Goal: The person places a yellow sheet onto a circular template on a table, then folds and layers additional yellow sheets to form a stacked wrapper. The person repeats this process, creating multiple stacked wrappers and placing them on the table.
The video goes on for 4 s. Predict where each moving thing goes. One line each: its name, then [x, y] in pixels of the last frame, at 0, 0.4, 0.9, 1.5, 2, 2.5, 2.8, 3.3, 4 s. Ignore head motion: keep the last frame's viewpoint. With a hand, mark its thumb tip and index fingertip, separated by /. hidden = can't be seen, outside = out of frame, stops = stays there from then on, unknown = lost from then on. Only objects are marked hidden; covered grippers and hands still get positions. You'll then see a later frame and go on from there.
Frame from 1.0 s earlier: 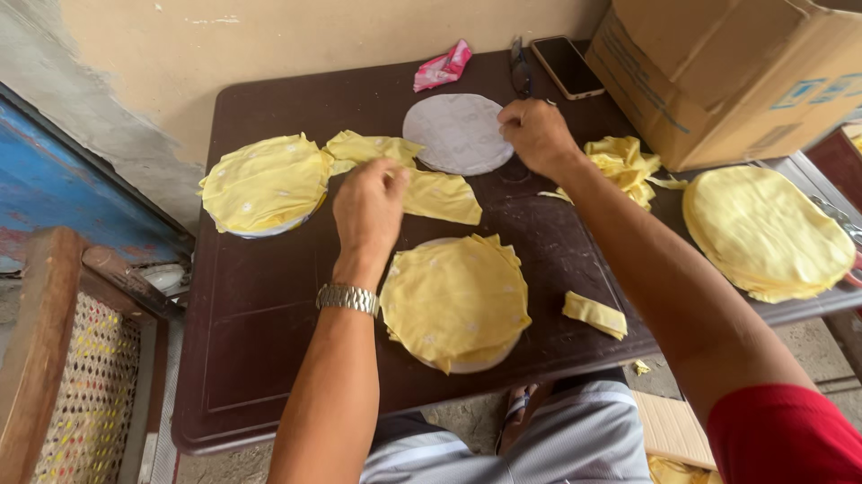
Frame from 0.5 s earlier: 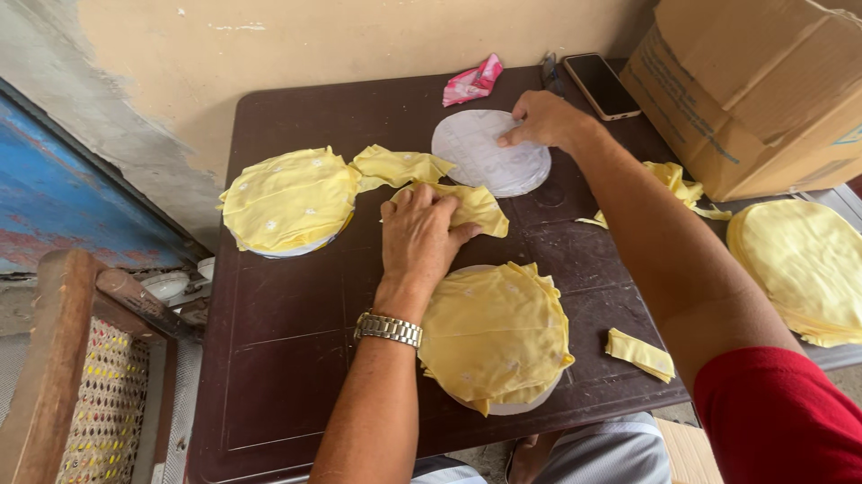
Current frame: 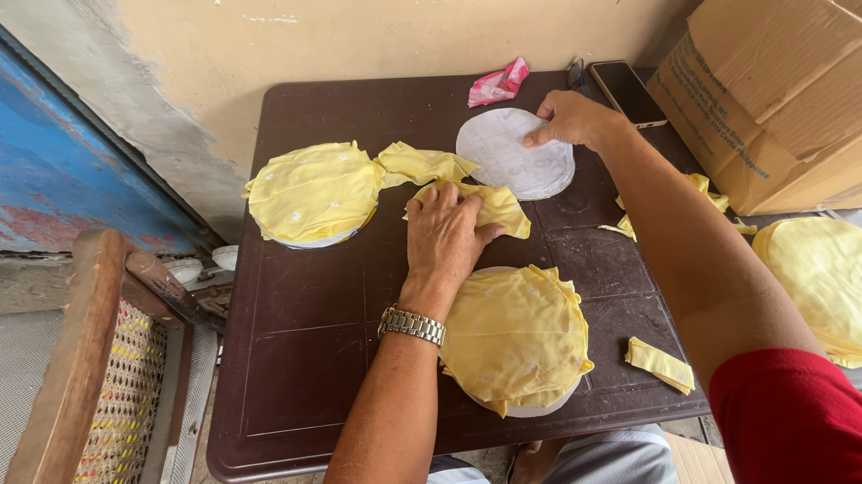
white circular template: [515, 153] [524, 124] [564, 260] [543, 208] [515, 144] stops
round layered yellow sheets on white backing: [513, 337] [513, 337] [513, 337] [513, 337] [513, 337] [513, 337] [506, 341] [518, 393] [539, 437]
left hand: [502, 231]/[478, 208] [501, 227]/[478, 207] [474, 196]/[490, 218] [458, 221]/[450, 231] [457, 227]/[438, 213] [462, 229]/[429, 213] [538, 473]/[530, 470] outside/[526, 475] outside
right hand: [528, 146]/[540, 123] [558, 94]/[565, 88] [593, 212]/[586, 212] [599, 193]/[592, 194] [590, 152]/[604, 137] [538, 279]/[537, 259] [516, 288]/[506, 272] [523, 332]/[516, 323] [631, 449]/[633, 413]

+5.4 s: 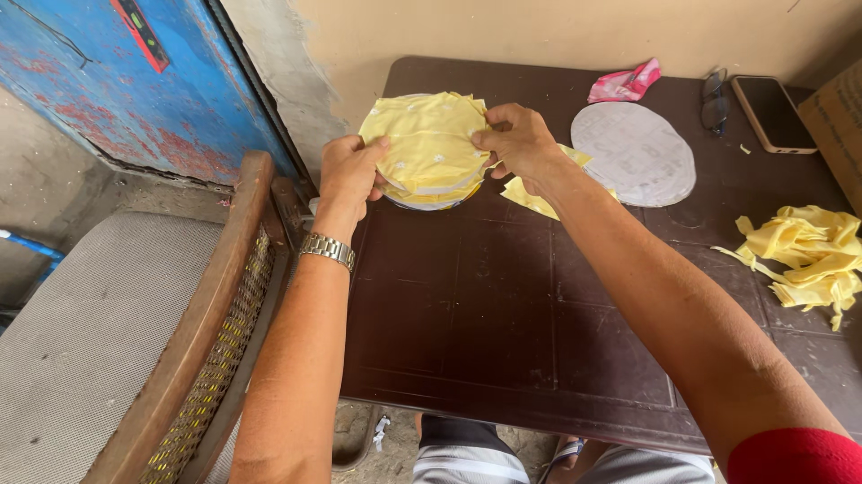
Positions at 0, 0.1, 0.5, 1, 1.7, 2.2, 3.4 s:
round layered yellow sheets on white backing: [427, 144] [428, 146] [445, 145] stops
small folded yellow strip: [765, 411] [765, 411] [765, 411] [765, 411] [765, 411] [764, 343] [773, 350]
left hand: [387, 135]/[385, 156] [387, 136]/[386, 157] [463, 132]/[426, 85] [475, 151]/[441, 110] [699, 351]/[692, 315] [790, 363]/[749, 331] [774, 314]/[744, 297]
right hand: [473, 136]/[480, 125] [473, 136]/[481, 126] [459, 145]/[456, 106] [457, 162]/[452, 119] [811, 373]/[812, 349] [792, 377]/[793, 360] [789, 116]/[845, 95]

